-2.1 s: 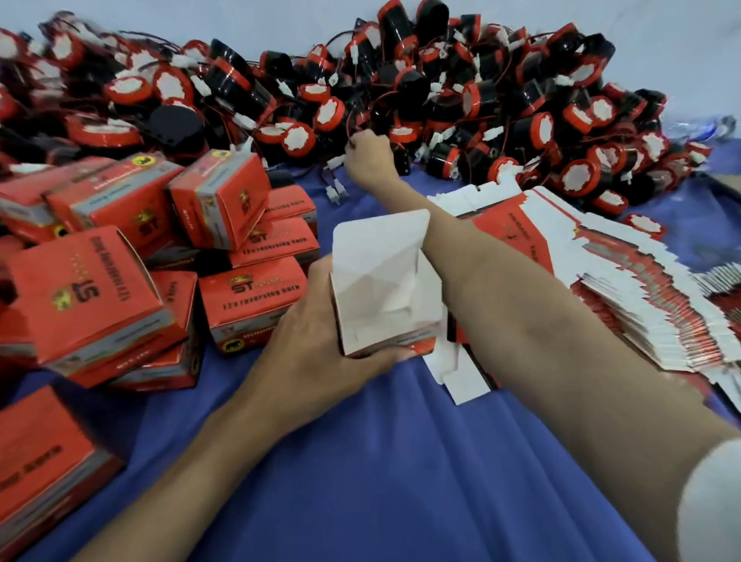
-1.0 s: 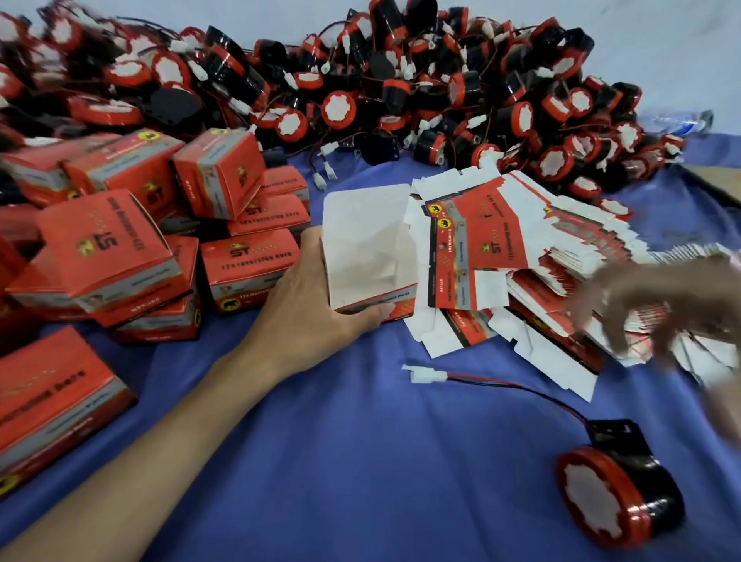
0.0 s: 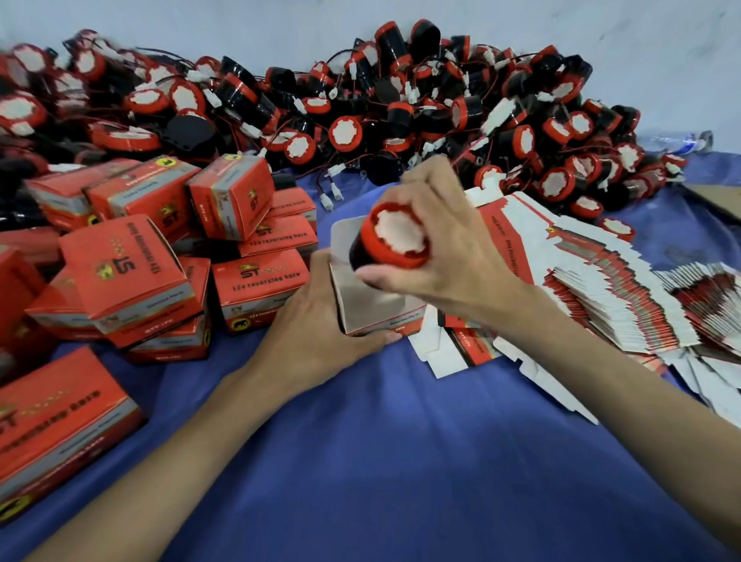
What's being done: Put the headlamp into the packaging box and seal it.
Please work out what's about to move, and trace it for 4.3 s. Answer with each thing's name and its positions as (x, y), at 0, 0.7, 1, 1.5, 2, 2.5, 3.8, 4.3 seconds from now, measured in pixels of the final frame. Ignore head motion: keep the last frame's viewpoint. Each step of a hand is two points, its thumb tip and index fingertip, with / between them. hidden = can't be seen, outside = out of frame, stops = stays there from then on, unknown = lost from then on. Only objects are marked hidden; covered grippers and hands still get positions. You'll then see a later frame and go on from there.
red cardboard packaging box: (373, 295) (359, 265) (367, 268) (378, 289) (382, 294) (366, 283) (374, 281) (378, 293)
red and black round headlamp with wire: (391, 239) (361, 294) (360, 296) (366, 300) (373, 301) hidden hidden hidden
left hand: (406, 333)/(364, 258) (396, 334)/(354, 258) (403, 333)/(357, 260) (373, 291)/(356, 262) (386, 292)/(367, 269) (360, 303)/(365, 285) (367, 305)/(367, 275) (375, 295)/(378, 268)
right hand: (351, 255)/(384, 198) (340, 319)/(343, 246) (353, 301)/(346, 258) (433, 220)/(474, 177) (400, 227)/(406, 234) (354, 266)/(352, 278) (365, 285)/(362, 290) (367, 309)/(358, 321)

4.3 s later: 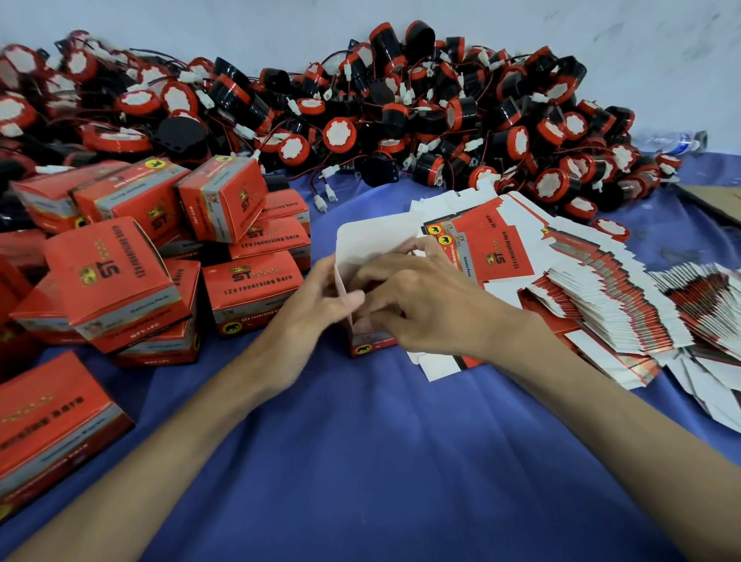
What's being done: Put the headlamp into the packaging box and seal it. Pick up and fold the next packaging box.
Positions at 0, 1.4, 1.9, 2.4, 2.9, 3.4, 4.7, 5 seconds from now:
red cardboard packaging box: (368, 295) (375, 307) (381, 313) (375, 304) (225, 224) stops
red cardboard packaging box: (484, 247) (484, 247) (484, 247) (484, 247) (462, 259) (436, 254) (420, 254) (421, 279)
left hand: (367, 297)/(371, 270) (384, 301)/(384, 262) (380, 333)/(383, 282) (382, 311)/(380, 272) (367, 322)/(382, 322) (372, 269)/(350, 236) (395, 285)/(406, 260) (407, 305)/(418, 284)
right hand: (359, 312)/(350, 324) (396, 291)/(397, 256) (390, 320)/(382, 289) (425, 279)/(394, 266) (424, 283)/(466, 230) (431, 267)/(435, 254) (393, 317)/(405, 200) (405, 341)/(395, 195)

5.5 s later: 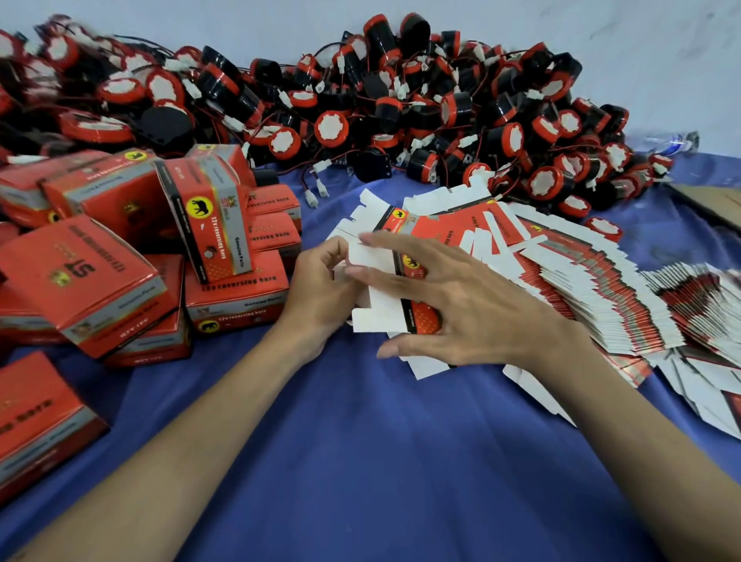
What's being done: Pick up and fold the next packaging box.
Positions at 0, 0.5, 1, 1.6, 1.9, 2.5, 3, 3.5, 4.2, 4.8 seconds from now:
red cardboard packaging box: (403, 292) (410, 291) (407, 266) (394, 282) (386, 286) (375, 312) (374, 306) (385, 313) (395, 307) (401, 308)
left hand: (360, 275)/(365, 262) (396, 315)/(403, 242) (354, 210)/(376, 213) (417, 285)/(370, 227) (386, 232)/(396, 234) (361, 244)/(388, 230) (367, 284)/(363, 245) (383, 262)/(396, 226) (399, 259)/(414, 239) (422, 302)/(445, 272)
right hand: (372, 342)/(347, 267) (379, 312)/(365, 251) (421, 208)/(445, 175) (408, 235)/(393, 274) (402, 252)/(379, 259) (373, 287)/(381, 277) (354, 304)/(373, 244) (375, 293)/(372, 251) (379, 292)/(394, 246) (377, 323)/(402, 248)

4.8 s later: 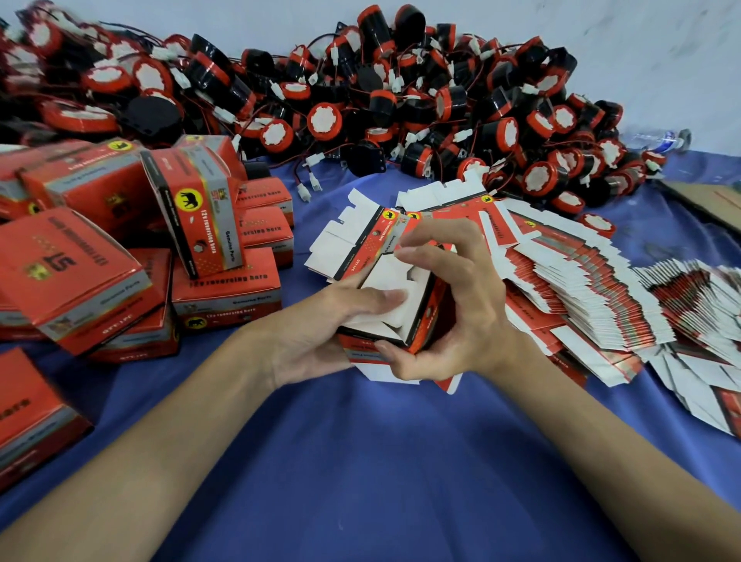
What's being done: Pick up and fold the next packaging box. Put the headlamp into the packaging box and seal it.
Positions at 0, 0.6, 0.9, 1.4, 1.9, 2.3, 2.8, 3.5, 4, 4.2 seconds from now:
red cardboard packaging box: (394, 304) (400, 298) (394, 297) (385, 228) (355, 244) (358, 248) (334, 237) (383, 255) (362, 262) (357, 242)
red and black round headlamp with wire: (324, 120) (324, 120) (324, 120) (324, 120) (324, 120) (324, 120) (320, 122) (430, 118) (337, 230) (333, 245)
left hand: (416, 297)/(439, 267) (417, 276)/(429, 256) (413, 270)/(441, 252) (430, 254)/(388, 136) (387, 285)/(362, 198) (415, 284)/(374, 241) (373, 262)/(356, 266) (411, 299)/(364, 222) (396, 293)/(332, 210) (388, 290)/(328, 208)
right hand: (369, 319)/(395, 242) (370, 316)/(379, 253) (372, 323)/(393, 241) (373, 288)/(425, 171) (397, 256)/(389, 234) (362, 162)/(357, 158) (320, 148)/(325, 129) (442, 156)/(397, 102) (339, 265)/(321, 189) (327, 255)/(331, 206)

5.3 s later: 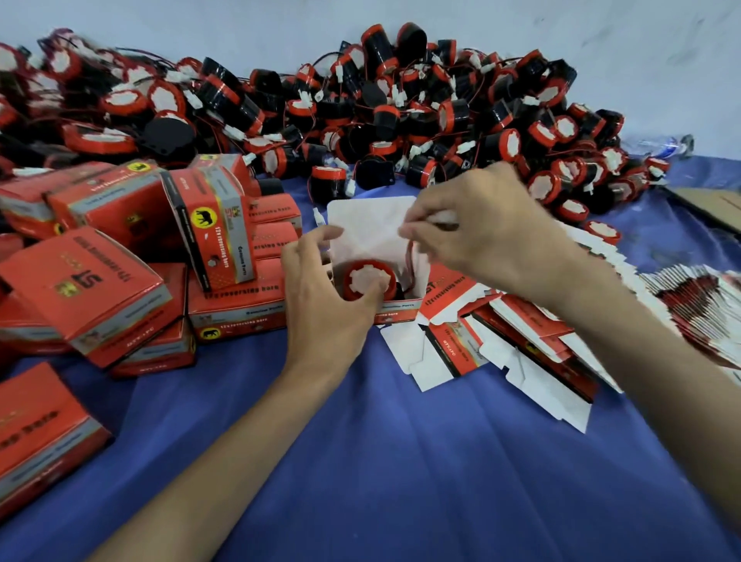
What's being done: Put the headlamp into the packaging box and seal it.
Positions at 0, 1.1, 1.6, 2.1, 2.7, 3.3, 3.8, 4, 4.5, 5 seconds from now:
red cardboard packaging box: (379, 267) (372, 261) (368, 265) (365, 261) (361, 260) (359, 262) (360, 261) (358, 263) (362, 262) (366, 260)
left hand: (380, 276)/(345, 232) (379, 285)/(366, 258) (357, 270)/(360, 244) (338, 237)/(359, 247) (335, 241)/(361, 246) (329, 241)/(359, 249) (330, 242)/(359, 254) (340, 244)/(360, 250) (339, 241)/(359, 250) (340, 250)/(358, 256)
right hand: (396, 222)/(403, 229) (336, 258)/(342, 265) (334, 288)/(334, 280) (332, 279)/(341, 286) (330, 263)/(353, 279) (346, 275)/(338, 273) (343, 271)/(358, 287) (344, 294)/(341, 294) (350, 292)/(345, 287) (350, 293)/(357, 294)

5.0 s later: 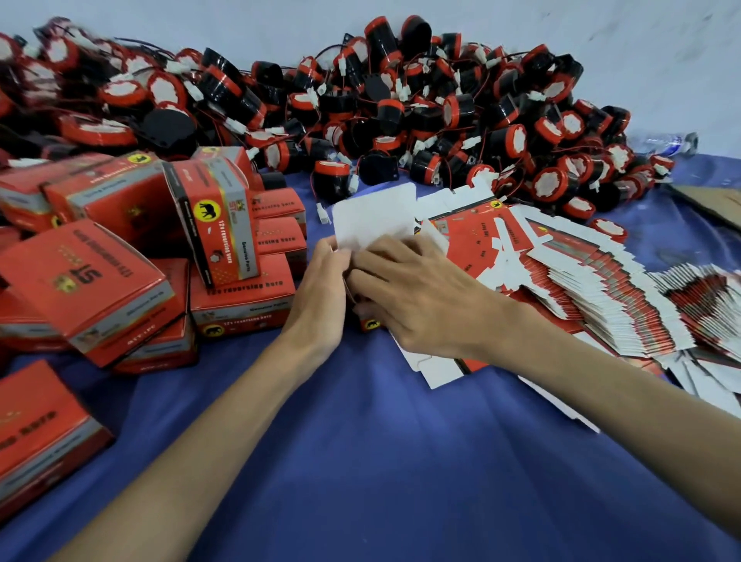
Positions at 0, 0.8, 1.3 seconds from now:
red cardboard packaging box: (373, 257) (391, 284) (390, 293)
left hand: (346, 246)/(365, 252) (386, 263)/(381, 241) (392, 278)/(388, 237)
right hand: (357, 291)/(364, 291) (414, 213)/(424, 197) (404, 267)/(393, 233)

